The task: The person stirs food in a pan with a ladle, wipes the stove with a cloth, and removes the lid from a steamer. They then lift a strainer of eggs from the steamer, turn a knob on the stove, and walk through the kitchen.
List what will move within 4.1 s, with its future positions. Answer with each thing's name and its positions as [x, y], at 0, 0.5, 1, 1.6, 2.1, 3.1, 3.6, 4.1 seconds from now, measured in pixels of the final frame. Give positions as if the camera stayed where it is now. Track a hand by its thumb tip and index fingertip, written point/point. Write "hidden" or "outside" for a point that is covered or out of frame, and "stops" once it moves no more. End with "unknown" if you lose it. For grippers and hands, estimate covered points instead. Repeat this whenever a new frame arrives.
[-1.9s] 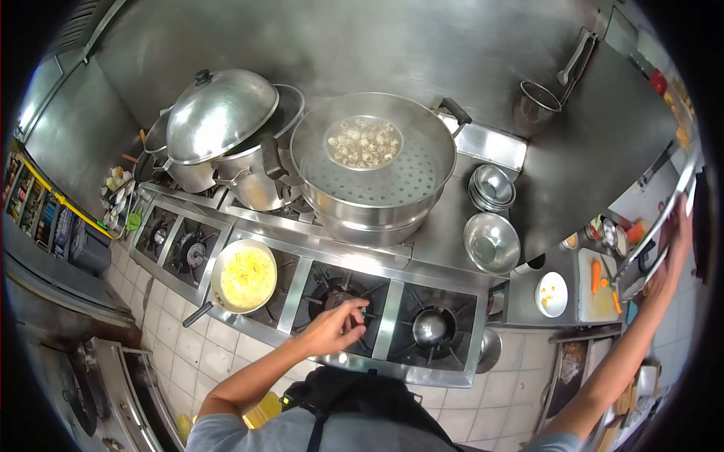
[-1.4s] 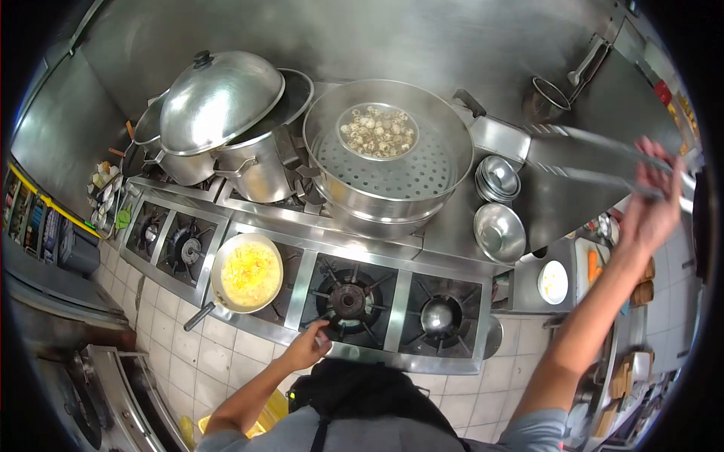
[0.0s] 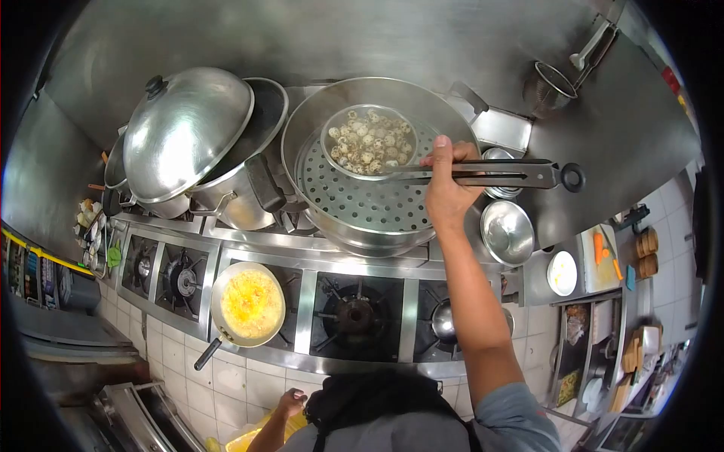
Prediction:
long metal tongs: [481, 173] [505, 204] [513, 216] [543, 234] [606, 294] hidden hidden hidden
metal strainer bowl of quail eggs: [369, 142] [377, 157] [385, 168] [404, 159] [457, 163] hidden hidden hidden
left hand: [306, 397]/[301, 393] [306, 398]/[302, 395] [301, 398]/[299, 394] [303, 392]/[302, 388] [304, 393]/[301, 392] [524, 428]/[517, 427] [580, 436]/[579, 429] [530, 435]/[522, 440]
right hand: [440, 140]/[444, 163] [489, 169]/[481, 187] [497, 181]/[491, 202] [525, 194]/[515, 214] [611, 261]/[596, 280] unknown

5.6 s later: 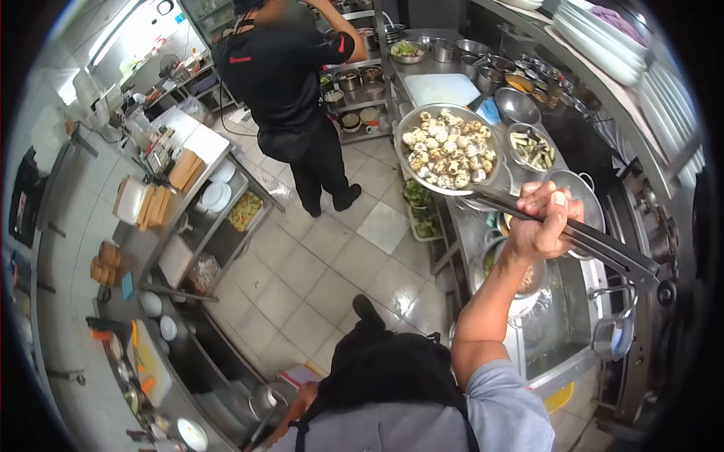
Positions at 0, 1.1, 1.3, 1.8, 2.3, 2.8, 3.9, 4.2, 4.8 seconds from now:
long metal tongs: [571, 232] [448, 88] [448, 71] [266, 113] [247, 253] [271, 440] hidden hidden hidden
metal strainer bowl of quail eggs: [449, 149] [427, 57] [420, 45] hidden hidden hidden hidden hidden hidden
left hand: [324, 386]/[319, 384] [290, 204]/[287, 210] [297, 191]/[294, 199] [247, 146]/[245, 151] [227, 272]/[226, 271] outside [418, 423]/[417, 422] [455, 447]/[454, 442] outside
right hand: [559, 194]/[552, 213] [442, 70]/[440, 78] [438, 56]/[439, 57] [264, 119]/[275, 115] [266, 240]/[263, 232] [236, 400]/[239, 402] unknown

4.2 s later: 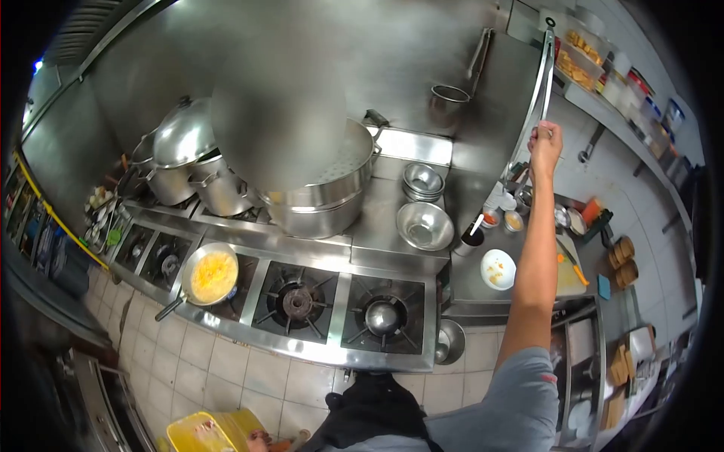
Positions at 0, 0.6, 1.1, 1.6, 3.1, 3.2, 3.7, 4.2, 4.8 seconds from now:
long metal tongs: [541, 96] [516, 105] [497, 113] stops
left hand: [265, 430]/[268, 432] [283, 382]/[287, 386] [298, 358]/[311, 361] [300, 359]/[310, 360] [301, 359]/[307, 360] [301, 360]/[308, 360] [300, 361]/[309, 361] [238, 330]/[248, 340] [186, 103]/[178, 99]
right hand: [540, 122]/[538, 124] [537, 148]/[534, 148] [450, 365]/[460, 368] [436, 362]/[447, 364] [429, 366]/[440, 368] [429, 367]/[440, 369] [427, 367]/[437, 369] [398, 389]/[398, 391] [376, 415]/[377, 410]

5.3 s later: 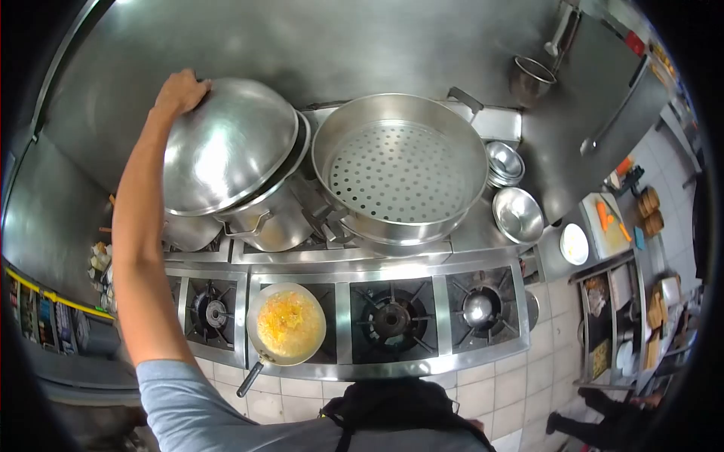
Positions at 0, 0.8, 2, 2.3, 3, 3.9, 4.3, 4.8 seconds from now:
domed steel lid with black knob: [226, 145] [422, 148] [420, 150] [400, 141] stops
left hand: [207, 81]/[189, 82] [431, 81]/[408, 71] [437, 80]/[402, 82] [427, 180]/[402, 164] [351, 388]/[352, 386] [345, 381]/[349, 377] [297, 376]/[304, 371] [301, 371]/[300, 368]
right hand: [465, 422]/[463, 419] [456, 426]/[454, 424] [527, 269]/[523, 266] [477, 269]/[470, 262] [456, 394]/[455, 392] [447, 394]/[450, 391] stops

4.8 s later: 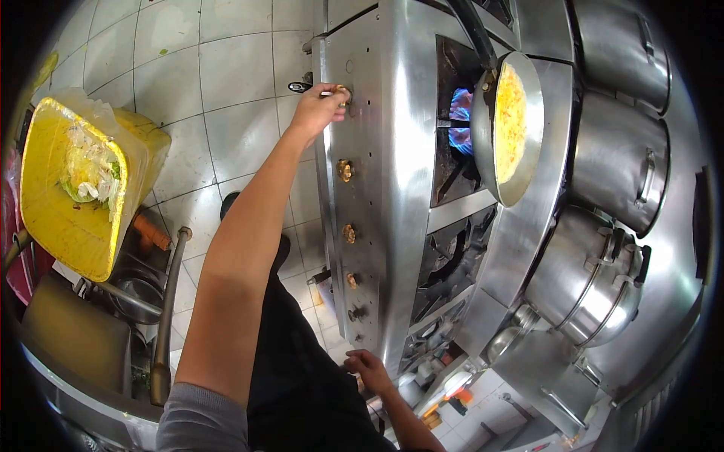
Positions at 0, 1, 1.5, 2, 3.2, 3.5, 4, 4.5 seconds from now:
left hand: [348, 97]/[338, 89] [351, 96]/[342, 85] [352, 97]/[343, 84] [350, 109]/[319, 94] [270, 427]/[273, 422] [262, 446]/[262, 441] outside/[254, 449] outside
right hand: [351, 359]/[347, 355] [352, 360]/[347, 357] [351, 363]/[347, 359] [342, 374]/[340, 370] outside outside outside outside

